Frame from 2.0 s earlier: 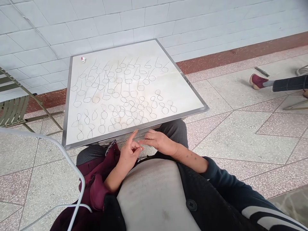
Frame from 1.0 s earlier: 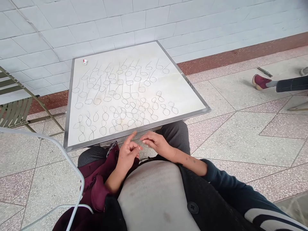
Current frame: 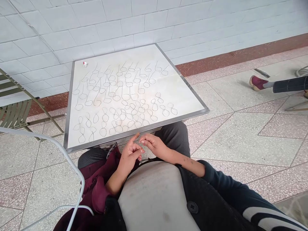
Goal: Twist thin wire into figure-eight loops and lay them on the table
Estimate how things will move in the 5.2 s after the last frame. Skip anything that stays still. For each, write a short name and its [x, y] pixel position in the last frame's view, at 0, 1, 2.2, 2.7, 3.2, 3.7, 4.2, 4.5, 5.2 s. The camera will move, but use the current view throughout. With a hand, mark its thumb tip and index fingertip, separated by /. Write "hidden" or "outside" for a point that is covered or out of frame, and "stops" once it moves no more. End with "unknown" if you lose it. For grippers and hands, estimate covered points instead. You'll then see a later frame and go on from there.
left hand: [143, 149]/[139, 134] [141, 148]/[137, 134] [136, 144]/[129, 132] [134, 144]/[128, 132] [136, 144]/[131, 133] [134, 144]/[134, 135] [135, 144]/[131, 134] [136, 144]/[133, 136] [135, 145]/[131, 135]
right hand: [142, 141]/[141, 145] [142, 141]/[140, 143] [139, 145]/[138, 139] [137, 147]/[139, 145] [138, 145]/[140, 143] [140, 141]/[143, 141] [139, 144]/[139, 144] stops

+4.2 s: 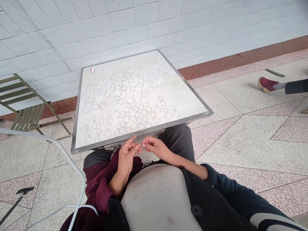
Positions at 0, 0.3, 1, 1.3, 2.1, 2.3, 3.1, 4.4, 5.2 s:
left hand: [139, 146]/[135, 136] [139, 145]/[137, 137] [138, 146]/[134, 136] [136, 144]/[131, 135] [136, 139]/[131, 135] [137, 140]/[131, 134] [136, 140]/[131, 133] [140, 142]/[135, 134] [139, 142]/[133, 134]
right hand: [142, 145]/[142, 146] [142, 145]/[142, 146] [141, 146]/[141, 147] [140, 146]/[141, 145] [140, 144]/[138, 140] [141, 143]/[139, 142] [143, 142]/[140, 142] [142, 142]/[141, 144] [143, 142]/[142, 141]

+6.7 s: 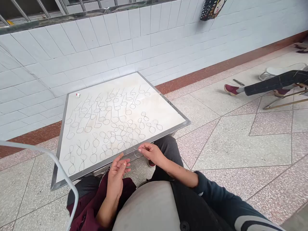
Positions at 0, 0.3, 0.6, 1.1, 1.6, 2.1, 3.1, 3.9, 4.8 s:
thin wire loop: [137, 153] [157, 120] [154, 115] [154, 115] [163, 115] [156, 129] stops
thin wire loop: [121, 117] [121, 117] [121, 117] [121, 117] [121, 117] [121, 117] [121, 117] [121, 117] [116, 121]
left hand: [125, 162]/[123, 154] [135, 169]/[135, 162] [134, 169]/[134, 164] [134, 167]/[134, 163] [133, 169]/[133, 164] [128, 172]/[135, 170] [116, 164]/[121, 160] [116, 164]/[122, 160] [107, 158]/[110, 153]
right hand: [139, 149]/[139, 150] [157, 116]/[157, 118] [155, 112]/[154, 113] [154, 114]/[154, 115] [162, 109]/[159, 111] [152, 161]/[152, 165] unknown

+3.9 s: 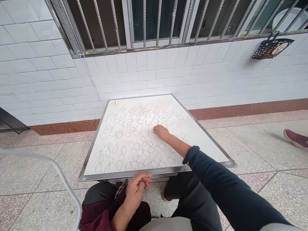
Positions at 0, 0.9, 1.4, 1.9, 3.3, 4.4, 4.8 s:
thin wire loop: [153, 131] [152, 134] [146, 168] [145, 173] [156, 176] [150, 180] [150, 180]
left hand: [144, 179]/[151, 176] [138, 168]/[140, 164] [141, 171]/[141, 163] [136, 172]/[137, 168] [149, 182]/[150, 172] stops
right hand: [155, 131]/[154, 132] [155, 135]/[154, 137] [149, 173]/[148, 174] [153, 173]/[151, 173] [163, 167]/[162, 168] [154, 182]/[151, 186] [153, 181]/[152, 186]

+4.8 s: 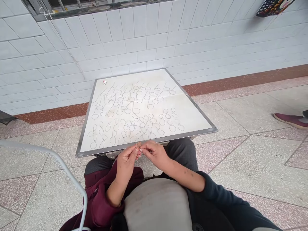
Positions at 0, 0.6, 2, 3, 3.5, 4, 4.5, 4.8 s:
left hand: [138, 149]/[140, 144] [136, 148]/[139, 145] [136, 149]/[133, 140] [141, 151]/[136, 141] [142, 152]/[139, 142] [143, 154]/[140, 141] [144, 156]/[141, 142] [143, 155]/[138, 140]
right hand: [142, 149]/[141, 153] [143, 145]/[139, 145] [152, 140]/[145, 134] [153, 149]/[139, 145] [153, 150]/[140, 146] [149, 150]/[143, 150] [145, 149]/[143, 145] [145, 150]/[145, 149]

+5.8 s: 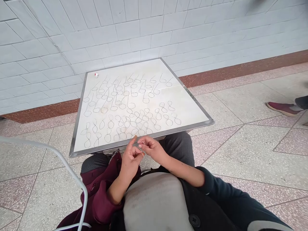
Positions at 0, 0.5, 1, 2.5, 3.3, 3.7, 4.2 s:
left hand: [144, 153]/[136, 137] [144, 152]/[138, 138] [145, 154]/[138, 137] [141, 149]/[134, 136] [142, 150]/[135, 137] [141, 149]/[135, 137] [137, 147]/[133, 136]

